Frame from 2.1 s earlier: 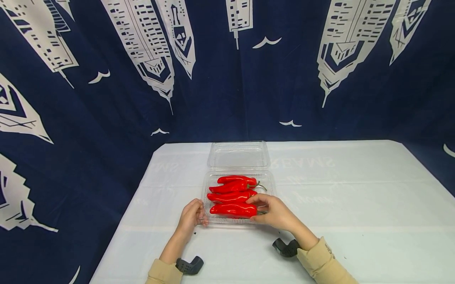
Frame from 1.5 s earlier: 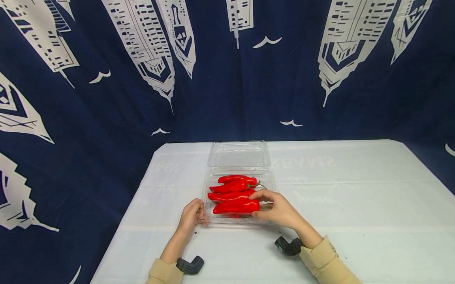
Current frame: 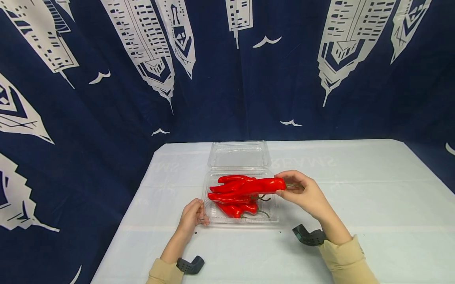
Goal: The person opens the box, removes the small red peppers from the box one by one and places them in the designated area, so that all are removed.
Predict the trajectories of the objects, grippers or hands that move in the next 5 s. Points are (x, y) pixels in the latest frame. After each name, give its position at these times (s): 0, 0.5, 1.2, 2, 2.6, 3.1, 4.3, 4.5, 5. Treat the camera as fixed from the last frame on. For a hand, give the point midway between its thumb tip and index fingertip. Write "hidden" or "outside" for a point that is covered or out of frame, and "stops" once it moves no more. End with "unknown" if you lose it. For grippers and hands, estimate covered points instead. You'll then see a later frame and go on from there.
red pepper: (260, 186) (271, 179) (285, 178) (299, 182) (299, 188) (297, 192) (293, 195) (293, 197) (291, 199)
right hand: (282, 184) (294, 178) (305, 172) (313, 171) (306, 174) (302, 176) (298, 177) (296, 178) (295, 180)

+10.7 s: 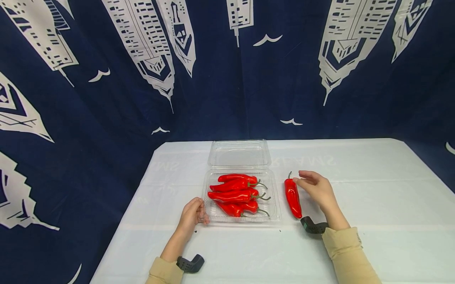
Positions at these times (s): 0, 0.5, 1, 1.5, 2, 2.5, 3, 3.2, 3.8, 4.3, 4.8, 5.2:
right hand: (301, 175) (294, 173) (280, 178) (269, 183) (261, 189) (255, 194) (251, 197) (250, 199) (250, 200) (251, 200) (254, 197) (257, 192)

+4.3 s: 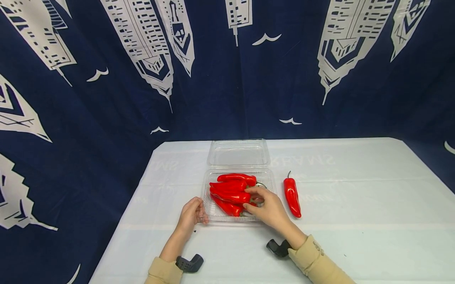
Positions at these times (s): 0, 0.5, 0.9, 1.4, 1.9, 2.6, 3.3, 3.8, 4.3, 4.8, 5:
red pepper: (232, 196) (235, 195) (238, 191) (245, 188) (256, 184) (276, 176) (294, 172) (304, 173) (310, 173) (311, 180) (311, 182)
right hand: (250, 199) (253, 196) (257, 192) (263, 186) (272, 178) (293, 167) (311, 160) (319, 160) (324, 160) (321, 162) (320, 163)

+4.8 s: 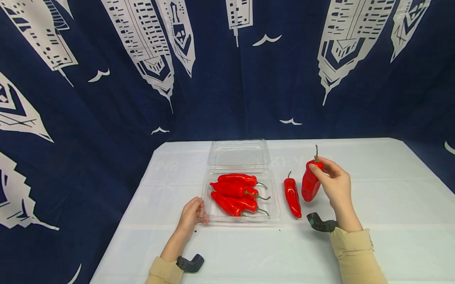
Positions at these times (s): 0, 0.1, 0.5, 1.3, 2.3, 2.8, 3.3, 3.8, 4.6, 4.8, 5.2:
red pepper: (311, 181) (311, 182) (309, 187) (306, 192) (305, 196) stops
right hand: (321, 162) (320, 163) (316, 167) (313, 172) (311, 177) (311, 179) (311, 179) (313, 179) (315, 169) (312, 166) (306, 166)

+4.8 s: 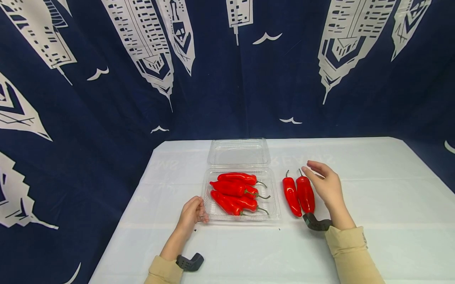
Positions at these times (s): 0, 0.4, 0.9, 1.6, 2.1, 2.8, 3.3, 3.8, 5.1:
right hand: (312, 166) (306, 165) (294, 167) (278, 172) (265, 181) (252, 191) (249, 192) (246, 191) (247, 188)

